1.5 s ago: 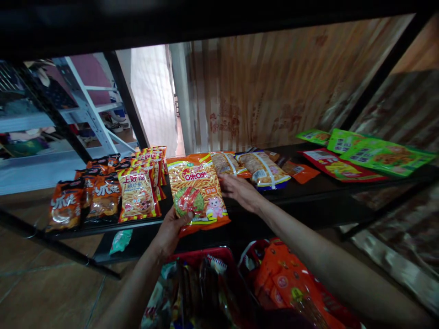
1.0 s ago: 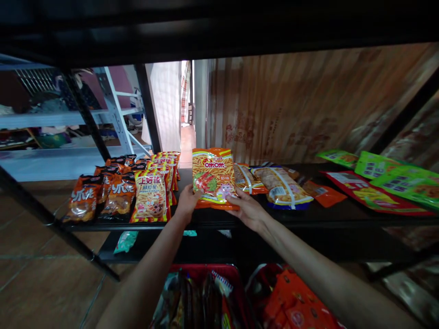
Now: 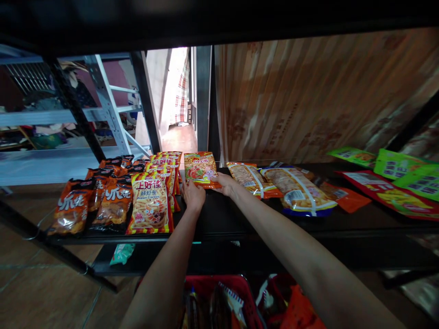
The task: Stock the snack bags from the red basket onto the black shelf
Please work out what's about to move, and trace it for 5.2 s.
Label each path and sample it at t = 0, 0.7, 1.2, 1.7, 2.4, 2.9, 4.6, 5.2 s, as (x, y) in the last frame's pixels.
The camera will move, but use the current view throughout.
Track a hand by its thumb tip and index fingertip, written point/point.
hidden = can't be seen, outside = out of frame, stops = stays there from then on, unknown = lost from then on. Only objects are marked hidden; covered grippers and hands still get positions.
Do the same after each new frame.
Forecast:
orange and yellow Mimi snack bag: (201, 170) (199, 169) (198, 170) (197, 170) (198, 172) (198, 171) (196, 183) (196, 183)
left hand: (197, 187)/(193, 181) (196, 188)/(189, 180) (197, 189)/(191, 180) (197, 190)/(191, 182) (197, 191)/(191, 183) (203, 194)/(197, 184) unknown
right hand: (210, 180)/(209, 175) (207, 178)/(206, 173) (208, 179)/(209, 171) (209, 181)/(209, 175) (208, 181)/(210, 176) (215, 189)/(214, 178) outside outside

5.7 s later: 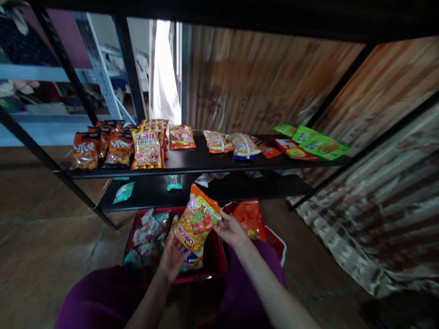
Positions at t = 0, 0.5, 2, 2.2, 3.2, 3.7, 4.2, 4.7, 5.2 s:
orange and yellow Mimi snack bag: (197, 220) (191, 218) (190, 223) (184, 218) (193, 223) (200, 234) (191, 238) (190, 235) (181, 222)
left hand: (175, 230)/(183, 227) (176, 236)/(176, 229) (180, 208)/(180, 206) (174, 204)/(174, 202) (158, 217)/(168, 212) (192, 255)/(192, 232) (185, 257)/(185, 243) (182, 256)/(182, 242) (177, 238)/(178, 229)
right hand: (215, 208)/(215, 205) (211, 205)/(209, 205) (202, 206)/(198, 206) (209, 222)/(204, 219) (191, 197)/(193, 196) (186, 203)/(192, 205) unknown

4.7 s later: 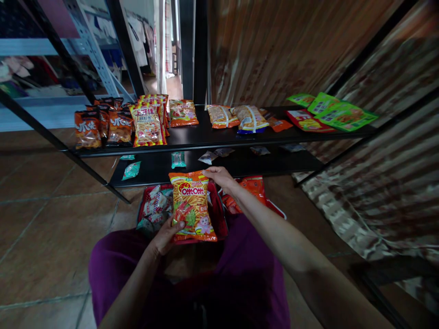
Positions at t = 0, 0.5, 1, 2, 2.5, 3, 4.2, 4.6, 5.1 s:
orange and yellow Mimi snack bag: (193, 207) (184, 195) (185, 193) (194, 206) (190, 193) (194, 190) (197, 188) (198, 188) (194, 187)
left hand: (186, 223)/(186, 212) (182, 209)/(183, 202) (179, 199)/(185, 193) (189, 206)/(191, 203) (184, 193)/(188, 192) (186, 191)/(189, 187) (194, 184)/(194, 184) (197, 185)/(195, 184) (195, 185)/(190, 182)
right hand: (200, 172)/(203, 176) (200, 200)/(194, 197) (199, 205)/(198, 192) (202, 186)/(200, 195) (205, 203)/(201, 192) (208, 197)/(206, 192) (203, 211)/(203, 208) (205, 211)/(206, 210) (225, 194)/(225, 187)

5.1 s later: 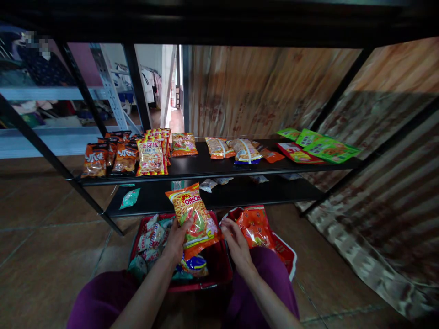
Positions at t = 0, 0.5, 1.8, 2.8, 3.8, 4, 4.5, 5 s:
orange and yellow Mimi snack bag: (193, 219) (190, 213) (181, 225) (191, 244) (190, 229) (186, 227) (186, 227) (184, 217)
left hand: (193, 217)/(188, 213) (190, 218)/(186, 211) (171, 220)/(177, 218) (185, 240)/(183, 228) (176, 210)/(179, 210) (172, 210)/(176, 209) (171, 209)/(176, 208) (171, 210)/(171, 209)
right hand: (224, 227)/(223, 219) (208, 222)/(210, 207) (203, 235)/(204, 221) (204, 206)/(203, 209) (207, 241)/(203, 230) (207, 244)/(203, 226) (210, 234)/(207, 222) (193, 261)/(197, 225)

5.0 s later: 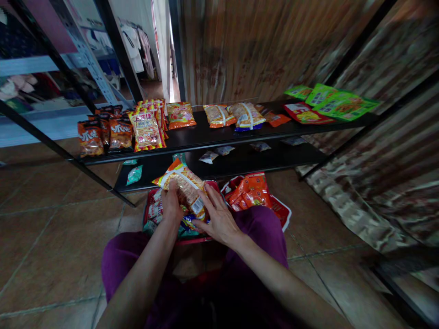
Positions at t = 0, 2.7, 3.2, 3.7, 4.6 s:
orange and yellow Mimi snack bag: (185, 186) (200, 186) (198, 115) (183, 107) (183, 109)
left hand: (172, 181)/(173, 181) (185, 203)/(187, 192) (193, 137)/(188, 128) (180, 118)/(174, 115) (184, 123)/(178, 113)
right hand: (196, 221)/(198, 192) (217, 208)/(208, 189) (207, 130)/(208, 123) (187, 115)/(189, 115) (191, 116)/(193, 115)

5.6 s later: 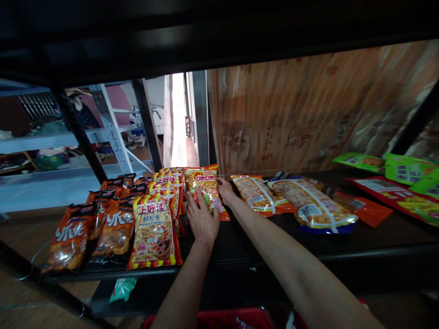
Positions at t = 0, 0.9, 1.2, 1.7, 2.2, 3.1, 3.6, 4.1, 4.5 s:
orange and yellow Mimi snack bag: (261, 195) (261, 195) (261, 195) (261, 195) (261, 195) (258, 204) (258, 234) (317, 205) outside
left hand: (212, 207)/(197, 192) (209, 208)/(198, 193) (209, 208)/(197, 194) outside/(239, 316) outside outside outside outside outside
right hand: (213, 186)/(213, 179) (211, 189)/(214, 182) (214, 192)/(216, 185) (245, 293)/(228, 270) (257, 222)/(248, 210) (258, 228)/(253, 212) (266, 283)/(254, 243) (377, 207)/(348, 204) outside

